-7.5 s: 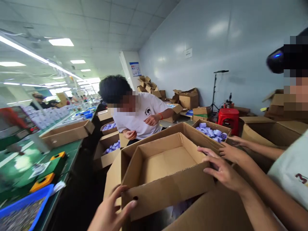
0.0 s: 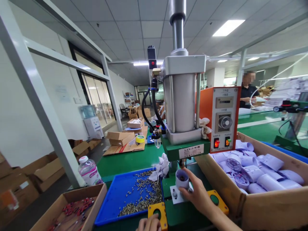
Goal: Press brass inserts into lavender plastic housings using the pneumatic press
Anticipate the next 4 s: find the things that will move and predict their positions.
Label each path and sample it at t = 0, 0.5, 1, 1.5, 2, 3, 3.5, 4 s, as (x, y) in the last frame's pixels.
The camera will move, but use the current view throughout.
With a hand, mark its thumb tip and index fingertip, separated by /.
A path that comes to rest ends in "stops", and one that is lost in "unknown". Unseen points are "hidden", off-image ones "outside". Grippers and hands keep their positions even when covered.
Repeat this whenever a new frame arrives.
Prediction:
right hand: (182, 187)/(180, 169) (214, 212)/(211, 201) (198, 190)/(195, 180) (182, 187)/(184, 164) (179, 186)/(182, 165) (210, 201)/(205, 192) (258, 191)/(254, 182) unknown

